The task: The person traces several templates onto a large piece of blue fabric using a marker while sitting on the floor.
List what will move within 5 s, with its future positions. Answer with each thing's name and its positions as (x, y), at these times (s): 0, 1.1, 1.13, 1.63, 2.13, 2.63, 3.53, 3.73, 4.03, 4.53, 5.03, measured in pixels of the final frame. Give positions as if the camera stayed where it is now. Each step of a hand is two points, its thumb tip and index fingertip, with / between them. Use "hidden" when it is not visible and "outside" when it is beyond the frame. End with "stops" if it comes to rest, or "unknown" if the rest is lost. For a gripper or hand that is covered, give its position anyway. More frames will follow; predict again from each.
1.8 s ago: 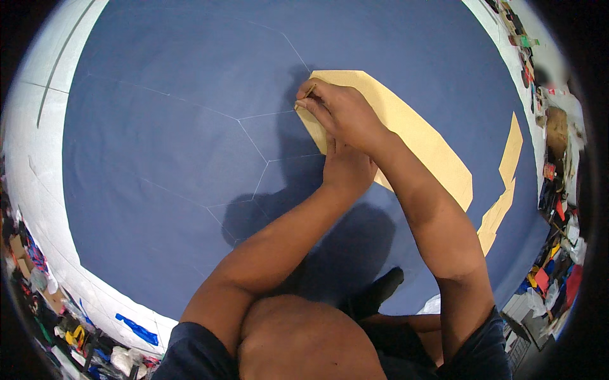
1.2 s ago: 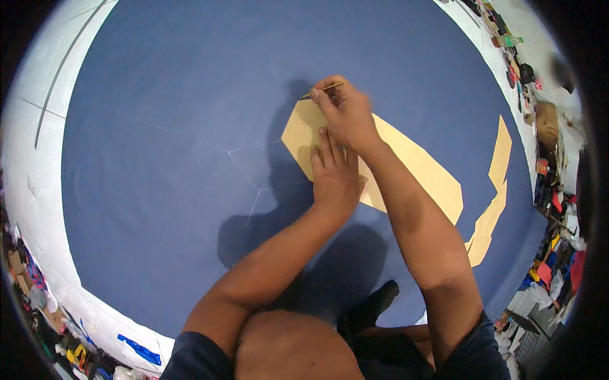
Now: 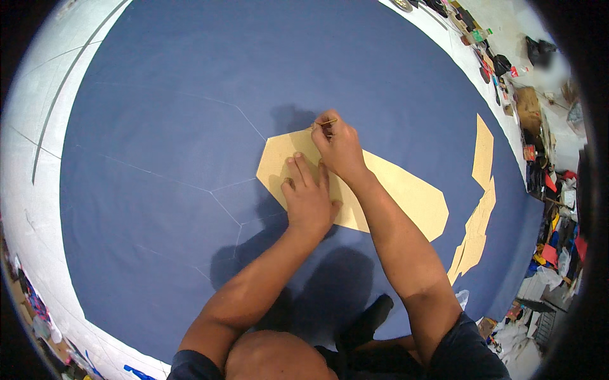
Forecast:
thin yellow marking pen: (324, 123) (301, 131) (306, 130) (329, 127) (378, 155) (405, 162) hidden hidden hidden hidden hidden
left hand: (335, 201)/(320, 165) (331, 197)/(316, 165) (332, 198)/(316, 164) (331, 203)/(319, 163) (330, 202)/(324, 159) (328, 202)/(321, 157) (291, 194)/(291, 146) (292, 194)/(289, 147) (338, 198)/(342, 164) (407, 218)/(394, 192) (394, 229)/(397, 198)
right hand: (314, 125)/(319, 122) (290, 134)/(294, 129) (296, 133)/(300, 128) (321, 128)/(326, 125) (369, 153)/(373, 151) (413, 162)/(410, 161) (355, 234)/(357, 213) (362, 236)/(365, 214) (366, 235)/(369, 214) (376, 237)/(378, 217) (420, 177)/(412, 172)

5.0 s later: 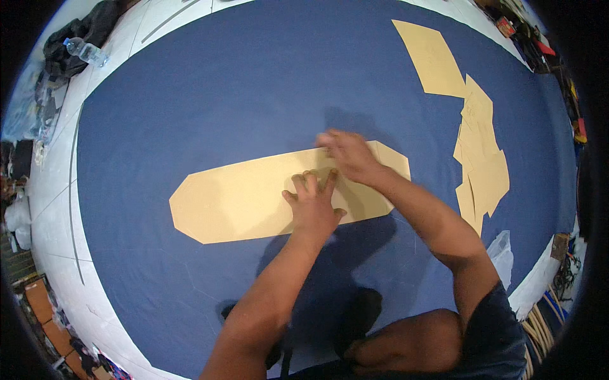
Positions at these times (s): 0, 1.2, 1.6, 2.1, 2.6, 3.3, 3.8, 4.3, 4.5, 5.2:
thin yellow marking pen: hidden (380, 135) (385, 136) (389, 143) (411, 158) (407, 162) (412, 186) (412, 184) stops
left hand: (342, 212)/(326, 177) (337, 215)/(331, 164) (334, 201)/(349, 162) (341, 200)/(363, 165) (363, 200)/(370, 167) (372, 199)/(388, 171) (372, 197)/(394, 176) (374, 191)/(393, 179) (377, 195)/(395, 179) (373, 198)/(392, 175)
right hand: (324, 145)/(320, 143) (374, 137)/(374, 135) (381, 136)/(383, 134) (387, 144)/(387, 141) (409, 158)/(409, 155) (407, 166)/(408, 160) (411, 191)/(412, 185) (404, 197)/(405, 188) (390, 210)/(391, 202) (415, 183)/(414, 178)

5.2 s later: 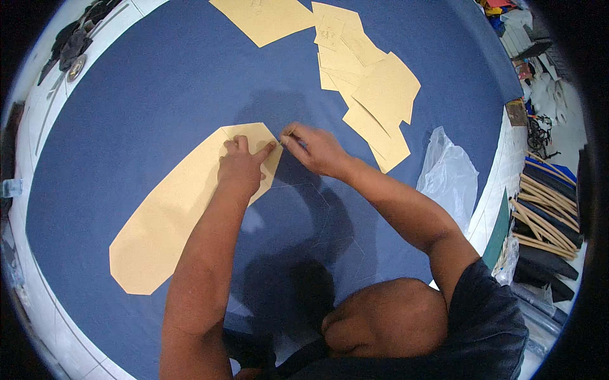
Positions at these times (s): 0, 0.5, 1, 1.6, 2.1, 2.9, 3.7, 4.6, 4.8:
long octagonal tan paper template: (188, 200) (166, 244) (158, 251) (169, 255) hidden hidden outside stops
rectangular tan paper template: (262, 16) (262, 16) (262, 16) (262, 16) (262, 16) (262, 16) (133, 99) (73, 237) (67, 276)
thin yellow marking pen: (285, 139) (264, 135) (252, 151) hidden hidden hidden (177, 118) (91, 234) (83, 251)
left hand: (262, 175)/(271, 142) (186, 267)/(169, 238) (165, 275)/(138, 253) (146, 269)/(126, 256) unknown
right hand: (286, 141)/(286, 135) (270, 151)/(272, 146) (257, 172)/(262, 166) (321, 191)/(322, 180) (353, 145)/(357, 143) (319, 86)/(322, 84) (184, 134)/(173, 126) (109, 216)/(98, 208) (93, 260)/(84, 252)

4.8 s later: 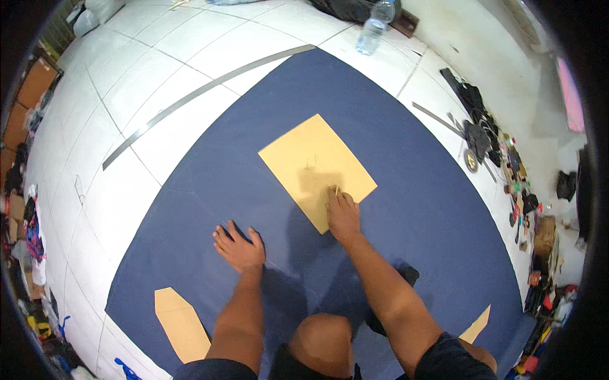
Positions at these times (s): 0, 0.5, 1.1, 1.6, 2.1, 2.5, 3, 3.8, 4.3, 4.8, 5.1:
rectangular tan paper template: (318, 171) (275, 135) (273, 132) (272, 130) (313, 111) (318, 87) (319, 87) (315, 86) (268, 129) (281, 115) (279, 115)
thin yellow marking pen: (336, 192) (302, 155) (301, 155) (299, 155) (328, 141) (334, 110) (334, 110) (335, 108) (293, 155) (297, 117) (289, 116)
left hand: (249, 231)/(226, 223) (254, 240)/(231, 232) (254, 242)/(232, 233) (252, 243)/(230, 234) (251, 245)/(229, 235) (250, 245)/(228, 233) (250, 245)/(228, 234) (253, 244)/(231, 235) stops
right hand: (328, 207)/(332, 190) (296, 170)/(296, 155) (293, 170)/(294, 157) (290, 171)/(292, 156) (320, 154)/(322, 140) (329, 122)/(329, 112) (329, 122)/(329, 112) (329, 120)/(329, 110) (281, 173)/(285, 155) (298, 141)/(293, 119) (281, 142)/(288, 121)

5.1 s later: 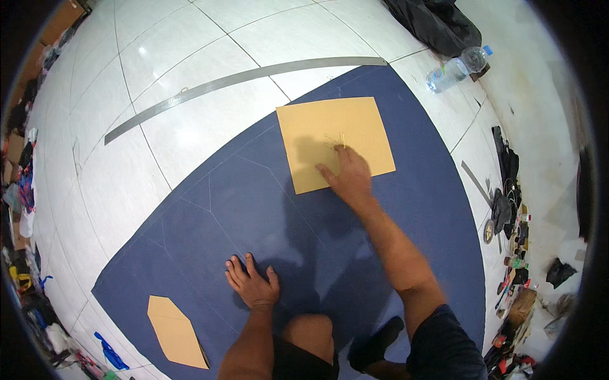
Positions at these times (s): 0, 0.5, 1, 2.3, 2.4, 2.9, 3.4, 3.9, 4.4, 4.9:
rectangular tan paper template: (336, 143) (325, 147) (322, 149) (387, 107) (384, 103) (331, 152) (322, 165) stops
thin yellow marking pen: (343, 141) (334, 164) (328, 166) (393, 122) (392, 116) (357, 174) (352, 189) (353, 195) stops
right hand: (325, 168)/(338, 145) (316, 196)/(329, 164) (308, 198)/(322, 166) (378, 140)/(389, 126) (375, 132)/(386, 119) (342, 174)/(356, 153) (327, 201)/(348, 185) (329, 213)/(345, 194) stops

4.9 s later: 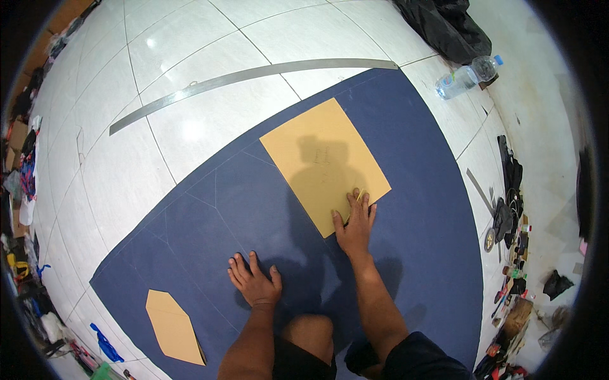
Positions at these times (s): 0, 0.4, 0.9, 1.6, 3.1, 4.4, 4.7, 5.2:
rectangular tan paper template: (324, 164) (324, 165) (323, 166) (323, 166) (382, 124) (372, 133) (333, 170) (373, 138)
thin yellow marking pen: (359, 197) (356, 169) (352, 131) (337, 102) (385, 130) (369, 151) (346, 195) (414, 156)

